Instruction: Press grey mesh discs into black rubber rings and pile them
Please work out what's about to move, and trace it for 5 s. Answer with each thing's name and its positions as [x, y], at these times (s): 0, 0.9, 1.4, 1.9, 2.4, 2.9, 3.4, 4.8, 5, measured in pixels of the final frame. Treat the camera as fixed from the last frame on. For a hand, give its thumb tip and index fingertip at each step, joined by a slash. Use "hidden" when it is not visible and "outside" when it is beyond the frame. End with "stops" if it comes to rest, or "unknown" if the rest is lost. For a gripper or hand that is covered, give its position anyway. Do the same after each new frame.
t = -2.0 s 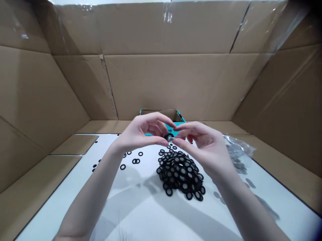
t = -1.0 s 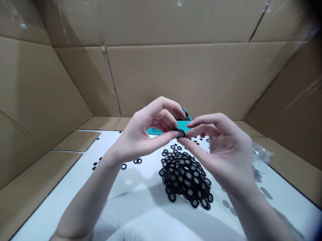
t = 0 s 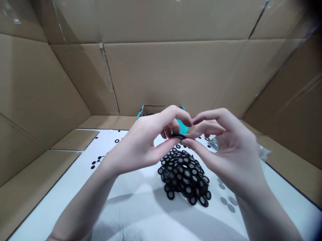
black rubber ring with mesh disc: [179, 137] [180, 136] [176, 140] [181, 137] [177, 137] [175, 139] [175, 144] [181, 145] [180, 148]
left hand: [177, 138]/[189, 128] [177, 138]/[190, 130] [172, 142]/[187, 132] [180, 139]/[187, 129] [175, 139]/[185, 131] [171, 140]/[183, 136] [170, 144]/[185, 138] [177, 149]/[205, 135] [166, 145]/[202, 143]
right hand: [184, 138]/[194, 127] [184, 138]/[193, 131] [181, 141]/[189, 132] [185, 141]/[200, 131] [185, 140]/[197, 129] [184, 144]/[196, 138] [185, 145]/[194, 139] [178, 143]/[184, 129] [175, 149]/[183, 132]

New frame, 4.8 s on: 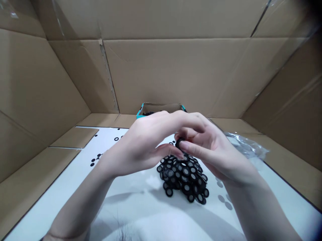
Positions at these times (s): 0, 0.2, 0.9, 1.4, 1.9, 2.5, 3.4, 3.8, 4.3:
black rubber ring with mesh disc: [180, 143] [179, 147] [181, 135] [182, 134] [178, 141] [179, 136] [177, 141] [182, 134] [183, 132]
left hand: [176, 148]/[204, 134] [165, 143]/[201, 142] [172, 138]/[185, 131] [174, 138]/[186, 125] [167, 138]/[184, 134] [169, 137]/[182, 129] [166, 140]/[184, 135] [172, 137]/[182, 126] [176, 136]/[185, 124]
right hand: [177, 141]/[184, 128] [174, 147]/[183, 131] [180, 136]/[197, 122] [181, 135]/[196, 122] [181, 143]/[189, 128] [180, 138]/[195, 126] [180, 142]/[188, 129] [181, 135]/[200, 123] [182, 133]/[203, 121]

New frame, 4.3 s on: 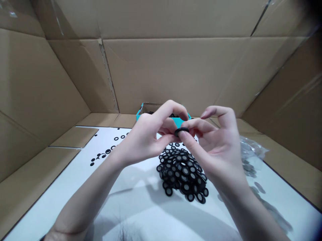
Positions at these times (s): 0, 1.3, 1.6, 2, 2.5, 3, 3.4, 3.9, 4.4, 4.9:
black rubber ring: hidden [139, 149] [140, 149] [141, 149] [141, 149] [148, 141] [170, 137] [167, 129] [176, 130] [174, 128]
grey mesh disc: hidden hidden hidden hidden [218, 165] [218, 152] [180, 138] [168, 129] [176, 131] [174, 129]
left hand: [175, 135]/[184, 122] [144, 150]/[142, 147] [144, 150]/[143, 147] [145, 150]/[144, 147] [145, 149]/[144, 147] [151, 142]/[149, 140] [169, 141]/[164, 134] [171, 138]/[166, 125] [175, 130]/[177, 124] [175, 126]/[184, 121]
right hand: [181, 132]/[202, 120] [216, 162]/[207, 150] [223, 170]/[218, 166] [217, 165]/[216, 160] [221, 164]/[217, 160] [216, 153]/[218, 150] [183, 138]/[188, 130] [171, 126]/[182, 121] [175, 130]/[183, 119] [176, 131]/[184, 117]

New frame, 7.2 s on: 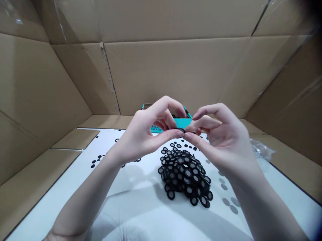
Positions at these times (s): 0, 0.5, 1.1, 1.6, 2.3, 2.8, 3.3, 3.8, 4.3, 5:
black rubber ring: [180, 131] [179, 132] [183, 133] [181, 138] [179, 134] [177, 132] [176, 136] [175, 133] [172, 136] [172, 137]
grey mesh disc: [180, 132] [179, 133] [183, 133] [181, 138] [179, 135] [177, 134] [176, 137] [175, 134] [172, 137] [172, 138]
left hand: [181, 133]/[183, 119] [179, 132]/[185, 121] [182, 131]/[184, 120] [175, 138]/[183, 131] [179, 135]/[187, 130] [176, 135]/[183, 128] [174, 137]/[184, 130] [178, 137]/[183, 125] [171, 137]/[179, 131] [170, 140]/[180, 133]
right hand: [183, 134]/[196, 121] [184, 135]/[196, 122] [184, 137]/[198, 123] [186, 140]/[205, 128] [184, 137]/[201, 126] [181, 136]/[197, 125] [181, 136]/[208, 126] [183, 135]/[197, 124] [179, 136]/[198, 130] [180, 139]/[196, 135]

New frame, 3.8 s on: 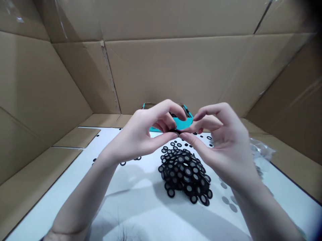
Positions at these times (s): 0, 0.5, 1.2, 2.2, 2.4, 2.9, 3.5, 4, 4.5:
black rubber ring: [176, 132] [172, 135] [173, 136] [179, 137] [180, 137] [181, 139] [185, 149] [183, 159] hidden
grey mesh disc: [176, 133] [172, 135] [173, 136] [179, 137] [181, 138] [181, 139] [185, 150] hidden hidden
left hand: [178, 136]/[184, 124] [172, 136]/[180, 130] [171, 138]/[181, 131] [183, 142]/[194, 123] [185, 146]/[194, 124] [183, 148]/[200, 127] [170, 133]/[178, 114] [135, 144]/[133, 142] [137, 144]/[136, 141]
right hand: [183, 134]/[197, 123] [179, 135]/[198, 129] [180, 138]/[197, 134] [181, 133]/[196, 125] [182, 135]/[192, 125] [178, 139]/[184, 120] [180, 149]/[184, 133] [186, 162]/[184, 162] [225, 174]/[223, 166]

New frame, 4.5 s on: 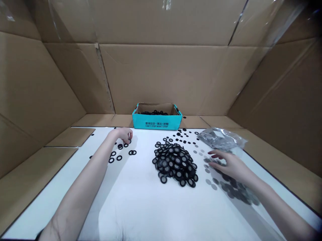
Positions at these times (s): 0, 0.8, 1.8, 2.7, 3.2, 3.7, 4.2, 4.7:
black rubber ring: [129, 141] hidden [160, 123] [166, 117] [166, 119] [165, 122] [165, 128] [166, 128]
grey mesh disc: hidden [206, 157] [166, 124] [169, 119] [168, 122] [168, 126] [167, 132] [169, 132]
right hand: [208, 161]/[208, 156] [205, 158]/[204, 156] [166, 124]/[171, 121] [171, 119]/[171, 118] [170, 124]/[170, 116] [171, 126]/[172, 119] [169, 130]/[176, 120] [171, 130]/[179, 121]

